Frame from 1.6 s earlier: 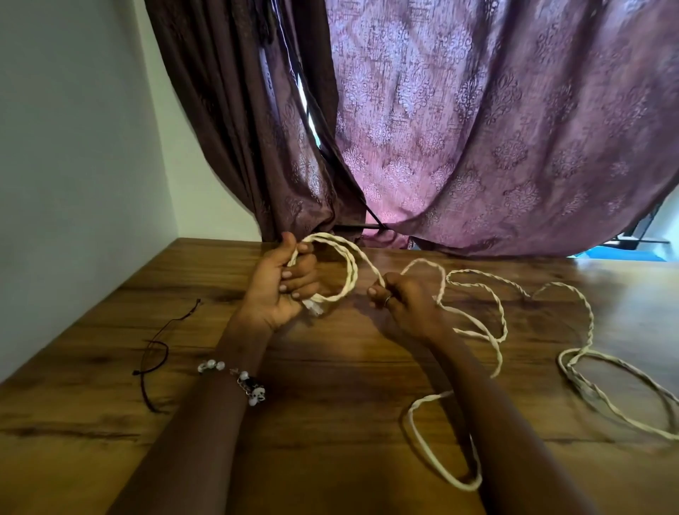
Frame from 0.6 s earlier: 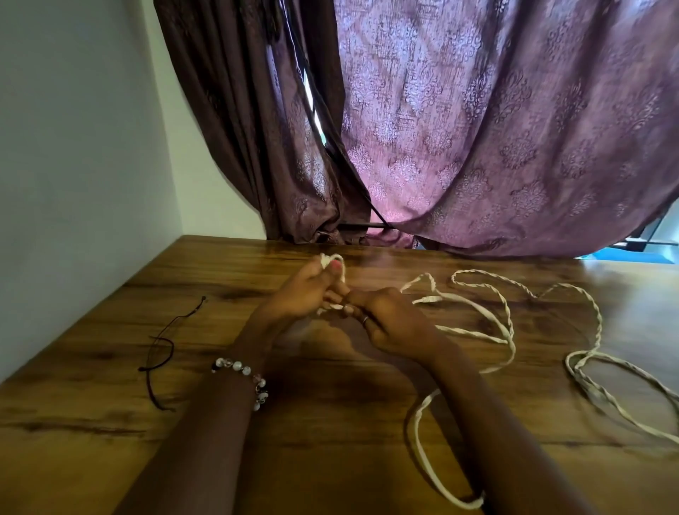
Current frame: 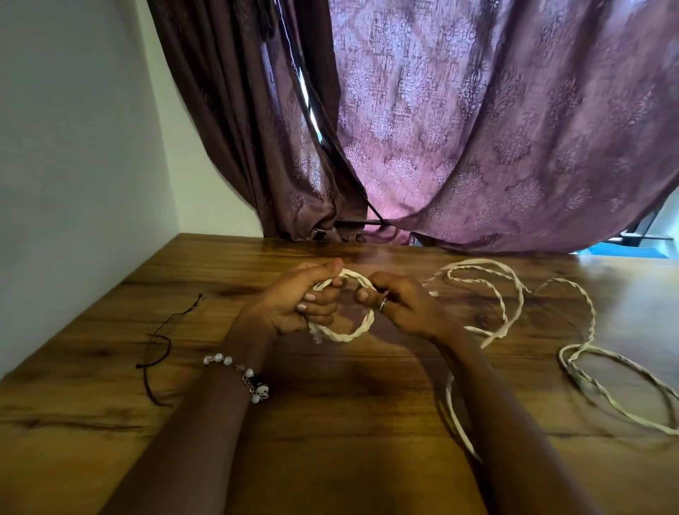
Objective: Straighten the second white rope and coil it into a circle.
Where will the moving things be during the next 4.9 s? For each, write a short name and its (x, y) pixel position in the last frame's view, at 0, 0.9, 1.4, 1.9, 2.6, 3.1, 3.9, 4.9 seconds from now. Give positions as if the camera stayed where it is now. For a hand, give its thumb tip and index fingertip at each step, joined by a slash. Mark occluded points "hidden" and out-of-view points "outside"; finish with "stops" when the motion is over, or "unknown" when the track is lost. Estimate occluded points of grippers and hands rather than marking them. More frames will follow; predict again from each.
white twisted rope: (359, 281) (303, 250) (326, 214) (294, 235) (301, 243) (319, 287) (324, 257) (374, 288)
left hand: (341, 261)/(337, 284) (241, 220)/(257, 236) (265, 224)/(273, 249) (227, 220)/(250, 231) (257, 215)/(284, 238) (317, 241)/(328, 263) (278, 228)/(289, 245) (340, 245)/(340, 275)
right hand: (357, 287)/(363, 298) (360, 322)/(349, 308) (369, 276)/(361, 286) (360, 299)/(353, 298) (367, 284)/(376, 252) (337, 280)/(336, 264) (356, 305)/(354, 276) (381, 265)/(372, 264)

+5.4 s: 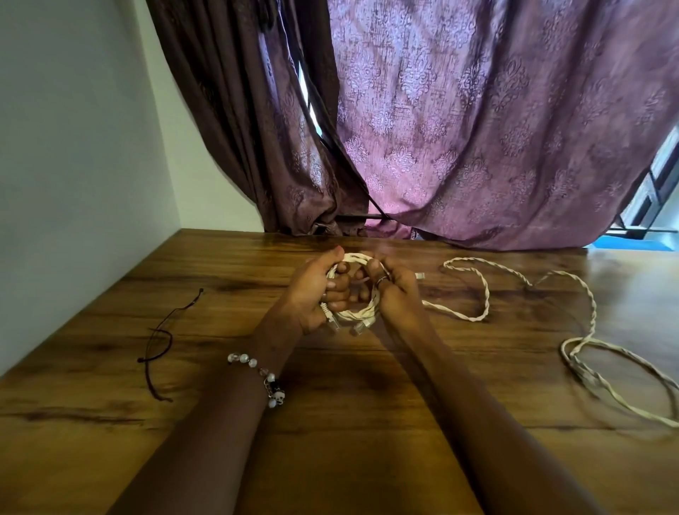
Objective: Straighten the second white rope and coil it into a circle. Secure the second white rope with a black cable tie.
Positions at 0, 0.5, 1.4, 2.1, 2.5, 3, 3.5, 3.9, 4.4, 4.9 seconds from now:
white twisted rope: (355, 312) (345, 321) (280, 313) (266, 328) (285, 313) (358, 259) (351, 259) (351, 264) (352, 299) (346, 295)
long black cable tie: (152, 333) (152, 333) (141, 361) (154, 262) (154, 309) (304, 346) (346, 348) (356, 371) (332, 278) (339, 269)
left hand: (341, 249)/(342, 269) (335, 250)/(336, 276) (182, 286)/(178, 296) (159, 271)/(146, 275) (221, 239)/(218, 239) (349, 289)/(349, 291) (357, 265)/(356, 273) (358, 270)/(356, 276) (341, 256)/(358, 254) (300, 234)/(310, 233)
right hand: (369, 261)/(355, 265) (356, 263)/(345, 271) (322, 267)/(329, 285) (305, 290)/(303, 302) (325, 277)/(325, 288) (394, 254)/(387, 264) (372, 250)/(364, 265) (369, 253)/(351, 258) (388, 260)/(388, 253) (375, 261)/(376, 253)

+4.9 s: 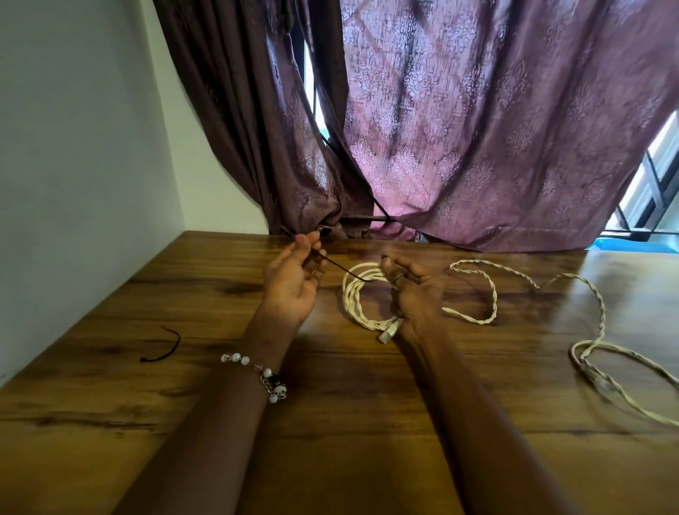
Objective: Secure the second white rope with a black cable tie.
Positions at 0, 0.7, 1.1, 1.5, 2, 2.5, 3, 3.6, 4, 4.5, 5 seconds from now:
white twisted rope: (354, 297) (355, 308) (352, 310) (353, 311) (352, 311) (351, 312) (351, 312) (350, 313) (357, 323) (353, 322) (354, 318)
long black cable tie: (348, 272) (361, 301) (360, 305) (362, 306) (362, 304) (360, 304) (360, 305) (361, 305) (374, 257) (342, 270) (357, 267)
left hand: (309, 237)/(319, 235) (358, 270)/(361, 276) (360, 268)/(358, 276) (364, 266)/(364, 272) (361, 264)/(362, 271) (363, 264)/(361, 273) (365, 264)/(363, 274) (363, 263)/(364, 271) (369, 258)/(370, 249) (294, 232)/(300, 234) (324, 245)/(332, 257)
right hand: (384, 264)/(384, 255) (381, 259)/(376, 253) (381, 261)/(375, 256) (380, 263)/(372, 258) (380, 263)/(371, 259) (378, 266)/(370, 260) (379, 263)/(370, 259) (375, 265)/(365, 261) (371, 269)/(360, 277) (364, 283)/(357, 282) (373, 279)/(366, 281)

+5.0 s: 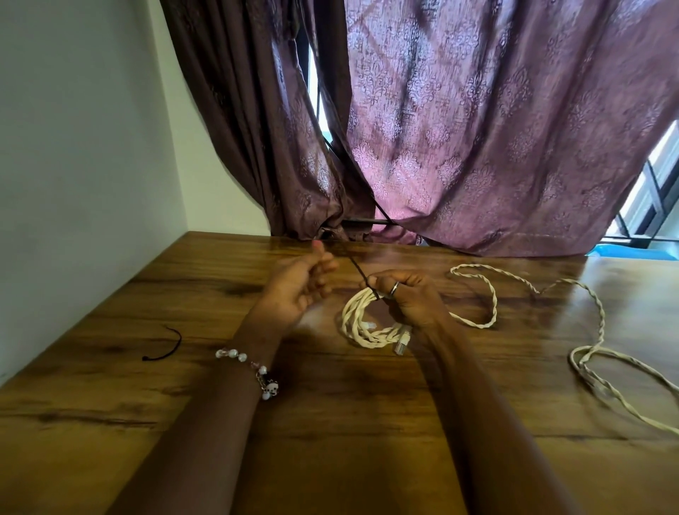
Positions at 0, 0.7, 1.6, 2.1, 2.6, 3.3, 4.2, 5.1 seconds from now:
white twisted rope: (354, 321) (334, 325) (361, 332) (387, 340) (390, 356) (340, 322) (382, 309) (360, 333)
long black cable tie: (359, 270) (330, 244) (384, 249) (432, 227) (427, 227) (337, 278) (358, 313) (393, 256)
left hand: (326, 247)/(333, 260) (333, 254)/(345, 268) (378, 270)/(376, 284) (384, 290)/(388, 294) (392, 300)/(392, 303) (347, 279)/(344, 279) (371, 286)/(365, 270) (361, 287)/(353, 278)
right hand: (374, 282)/(367, 284) (345, 279)/(345, 297) (373, 274)/(366, 268) (406, 251)/(408, 251) (407, 251)/(406, 252) (361, 298)/(353, 294) (382, 286)/(369, 285) (366, 278)/(364, 274)

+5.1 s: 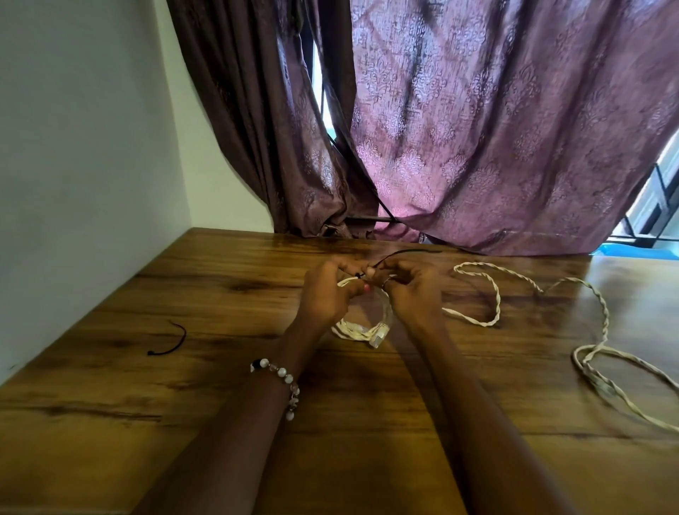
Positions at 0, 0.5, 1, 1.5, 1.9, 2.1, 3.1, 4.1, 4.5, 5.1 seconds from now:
white twisted rope: (363, 329) (349, 323) (389, 304) (391, 314) (400, 327) (399, 329) (358, 323) (402, 311) (405, 312) (399, 329)
long black cable tie: (397, 253) (348, 272) (356, 313) (393, 274) (387, 289) (387, 288) (354, 304) (386, 275) (385, 278) (383, 286)
left hand: (365, 284)/(357, 275) (354, 278)/(358, 284) (360, 275)/(364, 269) (364, 285)/(366, 285) (384, 295)/(379, 303) (387, 295)/(384, 297) (359, 278)/(360, 280) (390, 283)/(394, 268) (391, 284)/(388, 275) (384, 298)/(381, 285)
right hand: (369, 275)/(368, 271) (360, 299)/(360, 280) (400, 259)/(365, 286) (376, 283)/(373, 279) (391, 281)/(390, 274) (394, 276)/(389, 265) (371, 302)/(360, 291) (393, 282)/(384, 276) (397, 285)/(393, 275) (395, 293)/(385, 278)

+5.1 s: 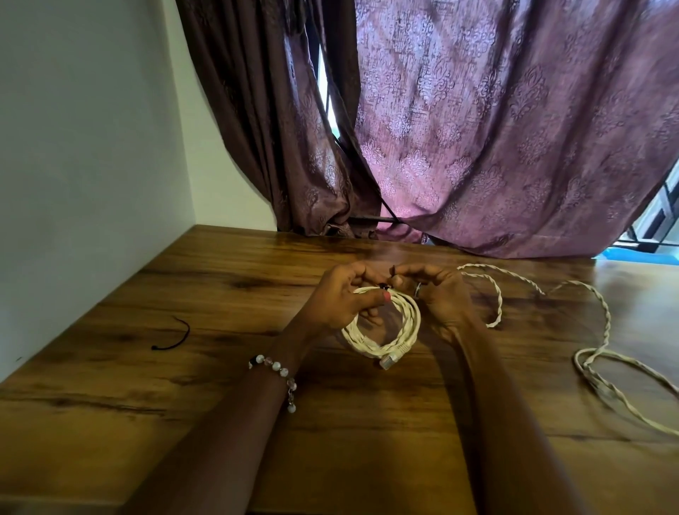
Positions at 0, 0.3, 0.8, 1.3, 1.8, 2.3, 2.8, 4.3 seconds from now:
white twisted rope: (401, 329) (394, 329) (388, 322) (388, 324) (390, 326) (391, 324) (390, 327) (384, 334)
long black cable tie: (385, 286) (382, 285) (375, 284) (375, 286) (378, 287) (379, 286) (379, 288) (369, 285)
left hand: (386, 298)/(383, 285) (381, 295)/(378, 282) (376, 295)/(372, 273) (374, 295)/(376, 272) (378, 297)/(380, 275) (379, 295)/(377, 272) (380, 296)/(379, 274) (380, 300)/(380, 282)
right hand: (396, 293)/(387, 278) (394, 295)/(388, 284) (392, 285)/(381, 279) (395, 289)/(383, 287) (388, 285)/(380, 280) (397, 288)/(386, 285) (401, 286)/(390, 278) (376, 284)/(385, 259)

